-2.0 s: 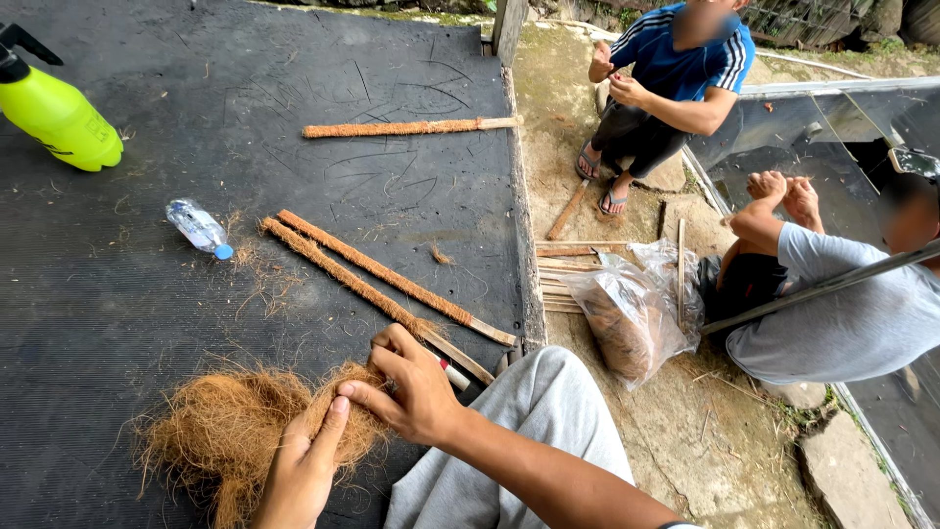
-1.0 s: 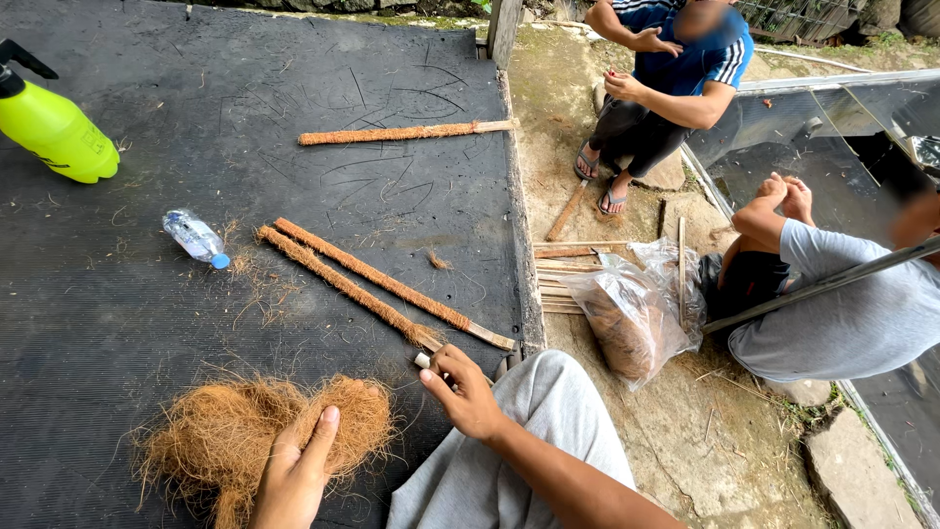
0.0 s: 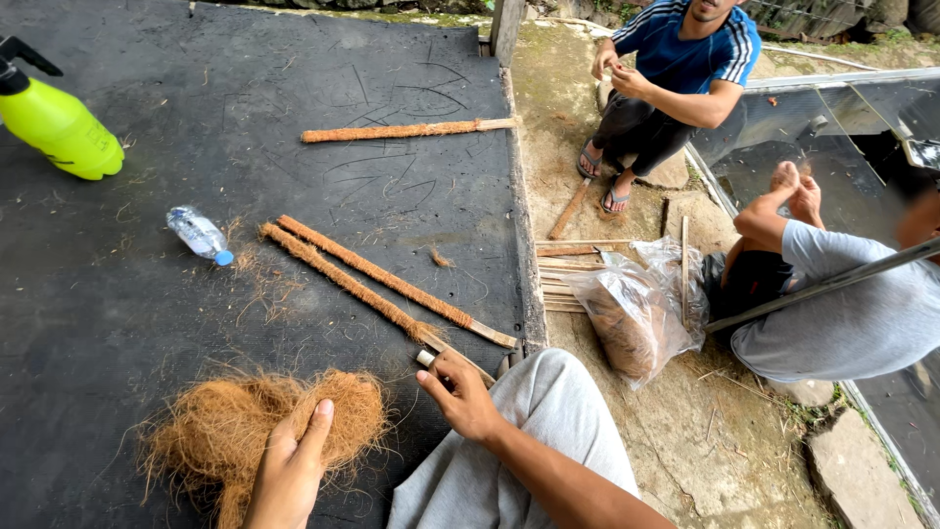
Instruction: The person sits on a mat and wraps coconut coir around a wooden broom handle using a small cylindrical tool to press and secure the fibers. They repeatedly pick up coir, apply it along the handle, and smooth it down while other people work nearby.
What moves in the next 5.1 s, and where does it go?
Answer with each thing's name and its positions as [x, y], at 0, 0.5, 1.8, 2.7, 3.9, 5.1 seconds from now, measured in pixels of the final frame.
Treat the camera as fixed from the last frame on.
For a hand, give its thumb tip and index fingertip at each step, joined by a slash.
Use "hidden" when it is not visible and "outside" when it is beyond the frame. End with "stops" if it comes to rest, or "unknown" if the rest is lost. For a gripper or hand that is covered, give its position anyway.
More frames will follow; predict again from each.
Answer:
coir-wrapped wooden stick: [370, 297] [370, 297] [359, 289] [348, 258] [295, 269] [335, 249]
thread spool with white tube: [433, 363] [446, 362] [446, 324] [418, 270] [396, 315] [391, 327]
small tuft of coconut coir: [345, 414] [289, 401] [288, 402] [332, 397] [378, 398] [361, 404]
left hand: [328, 400]/[338, 420] [253, 402]/[267, 386] [251, 400]/[278, 382] [304, 380]/[324, 383] [357, 405]/[381, 406] [366, 378]/[363, 385]
right hand: [421, 374]/[439, 393] [456, 358]/[464, 369] [440, 331]/[451, 330] [401, 290]/[409, 294] [362, 355]/[377, 347] [354, 366]/[357, 357]

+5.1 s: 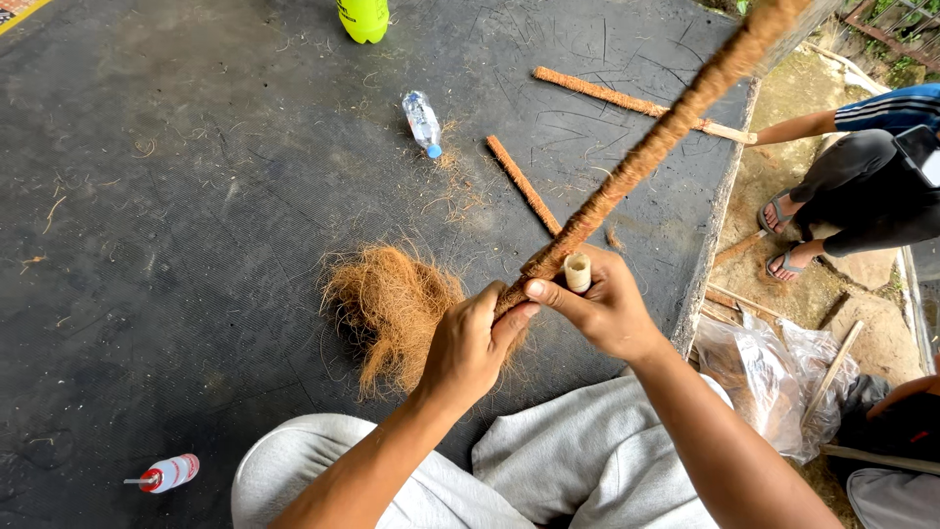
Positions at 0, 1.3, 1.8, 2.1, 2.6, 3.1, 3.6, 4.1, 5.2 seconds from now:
coir-wrapped wooden stick: [624, 176] [580, 166] [650, 381] [634, 404] [594, 173] [627, 353] [623, 334] [625, 241] [611, 413]
thread spool with white tube: [579, 273] [593, 358] [571, 240] [679, 234] [549, 455] [593, 210] [646, 324] [490, 457] [631, 330]
small tuft of coconut coir: [513, 326] [481, 350] stops
left hand: [535, 306]/[520, 311] [490, 273]/[470, 265] [539, 329]/[525, 345] [552, 335]/[532, 346] [486, 264]/[474, 258] [535, 318]/[525, 335] [540, 304]/[530, 305] [513, 296]/[499, 278] [567, 336]/[553, 346]
right hand: [532, 290]/[532, 285] [552, 351]/[586, 367] [535, 264]/[557, 260] [645, 255]/[672, 268] [525, 439]/[547, 441] [552, 217]/[601, 230] [619, 328]/[634, 353] [486, 453]/[501, 437] [603, 337]/[630, 358]

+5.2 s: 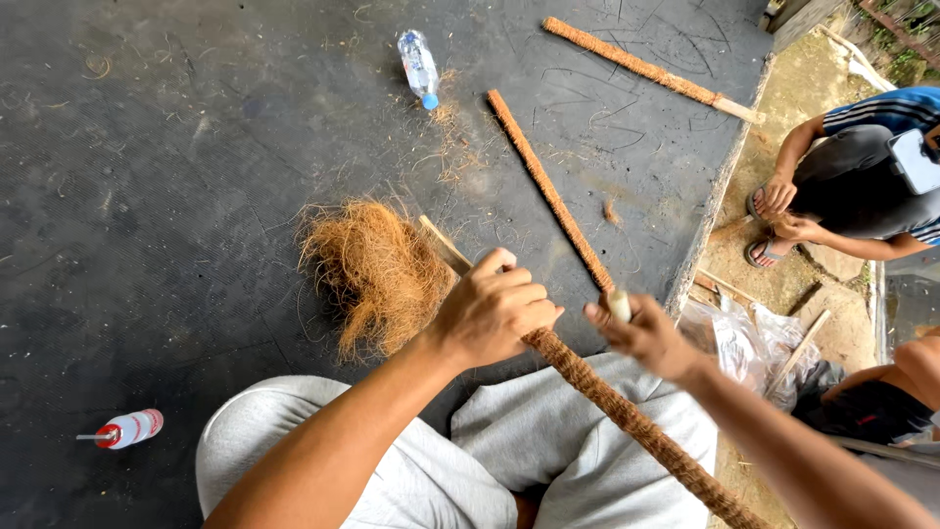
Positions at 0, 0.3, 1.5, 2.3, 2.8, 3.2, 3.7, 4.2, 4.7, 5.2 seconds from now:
coir-wrapped wooden stick: [595, 389] [611, 386] [700, 212] [749, 249] [771, 249] [726, 220] [736, 353] [628, 443] [606, 410] [645, 297]
thread spool with white tube: [618, 307] [604, 357] [619, 301] [626, 326] [639, 326] [694, 361] [632, 313] [633, 329] [575, 358] [573, 318]
left hand: [557, 310]/[542, 319] [563, 298]/[543, 314] [618, 288]/[602, 292] [610, 330]/[604, 306] [616, 315]/[608, 320] [618, 295]/[605, 298] [595, 304]/[585, 308] [585, 347]/[554, 357] [557, 311]/[540, 318] [558, 279]/[554, 270]
right hand: [590, 312]/[615, 334] [586, 357]/[590, 372] [600, 287]/[616, 318] [608, 313]/[618, 343] [619, 312]/[632, 349] [664, 334]/[649, 341] [612, 322]/[622, 326] [599, 341]/[624, 365] [560, 348]/[568, 375] [549, 301]/[555, 327]

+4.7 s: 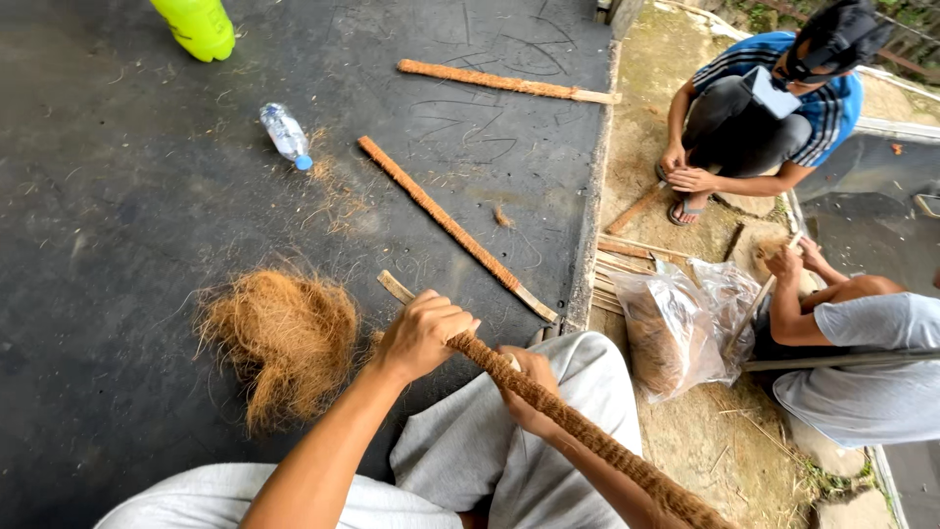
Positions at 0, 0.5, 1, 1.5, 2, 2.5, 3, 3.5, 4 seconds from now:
coir-wrapped wooden stick: [546, 404] [556, 287] [476, 190] [450, 183] [481, 184] [478, 200] [468, 202] [478, 193] [619, 333]
thread spool with white tube: [510, 363] [499, 325] [484, 328] [500, 324] [526, 291] [530, 291] [531, 303] [525, 354] [475, 389]
left hand: [478, 324]/[464, 334] [473, 293]/[469, 285] [459, 280]/[475, 289] [463, 281]/[459, 284] [465, 291]/[468, 311] [475, 302]/[471, 319] [472, 301]/[467, 326] [471, 294]/[465, 317] [477, 305]/[468, 318]
right hand: [492, 358]/[509, 381] [471, 316]/[486, 339] [459, 309]/[465, 310] [467, 308]/[504, 333] [490, 287]/[525, 312] [495, 292]/[528, 315] [498, 302]/[528, 328] [503, 354]/[519, 363] [496, 380]/[487, 364]

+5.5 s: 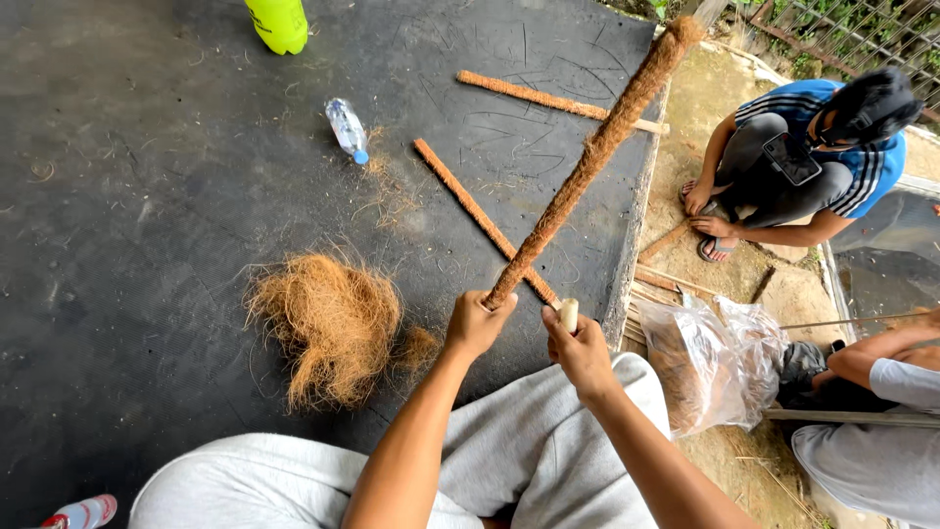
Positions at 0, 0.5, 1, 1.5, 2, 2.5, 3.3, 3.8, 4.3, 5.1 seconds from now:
coir-wrapped wooden stick: [570, 194] [602, 207] [646, 181] [598, 156] [535, 326] [515, 423] [543, 157] [586, 187] [580, 406] [620, 171]
thread spool with white tube: [568, 316] [574, 316] [592, 319] [599, 317] [532, 304] [544, 340] [515, 273] [454, 366] [521, 286] [549, 337]
left hand: [519, 289]/[496, 319] [523, 294]/[504, 321] [536, 279]/[519, 289] [522, 262]/[509, 293] [507, 309]/[492, 317] [503, 350]/[473, 371] [440, 265]/[422, 293] [453, 273]/[441, 282] [484, 344]/[478, 356] [534, 289]/[521, 304]
right hand: [546, 308]/[558, 335] [553, 307]/[557, 330] [571, 308]/[574, 335] [574, 309]/[579, 335] [528, 312]/[542, 308] [515, 353]/[542, 373] [490, 266]/[501, 304] [435, 367]/[454, 373] [502, 308]/[524, 316] [525, 325]/[541, 345]

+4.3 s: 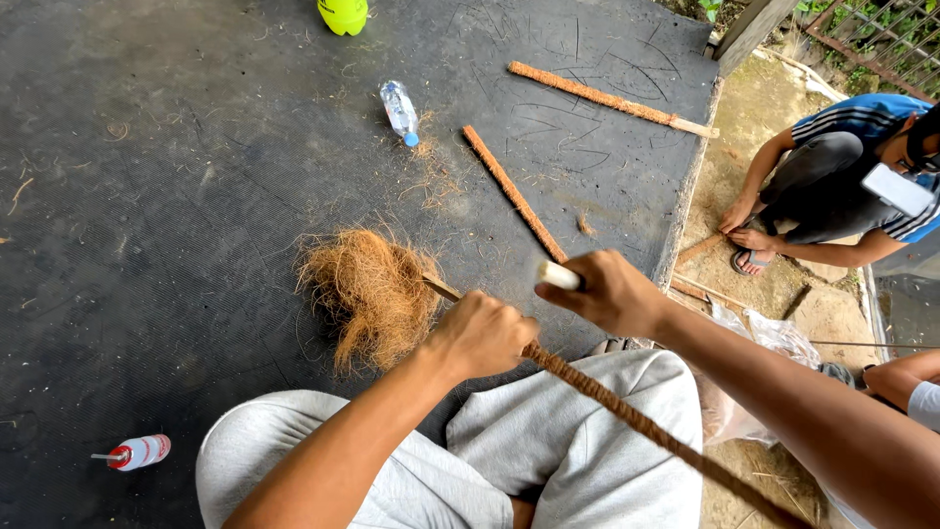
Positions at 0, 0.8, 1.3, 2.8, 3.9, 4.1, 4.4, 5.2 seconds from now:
coir-wrapped wooden stick: [609, 400] [671, 170] [546, 206] [579, 239] [574, 206] [616, 216] [693, 252] [584, 421]
thread spool with white tube: [561, 276] [586, 329] [560, 338] [611, 337] [609, 326] [630, 327] [561, 346] [584, 326]
left hand: [517, 331]/[510, 342] [572, 281]/[557, 294] [557, 304]/[561, 322] [583, 334]/[583, 349] [570, 325]/[558, 346] [568, 306]/[552, 324] [561, 289]/[551, 294] [559, 334]/[526, 348]
right hand: [541, 296]/[561, 306] [563, 314]/[576, 336] [544, 331]/[547, 327] [589, 328]/[578, 338] [594, 308]/[589, 341] [609, 311]/[605, 341] [552, 354]/[559, 354] [559, 337]/[577, 358]

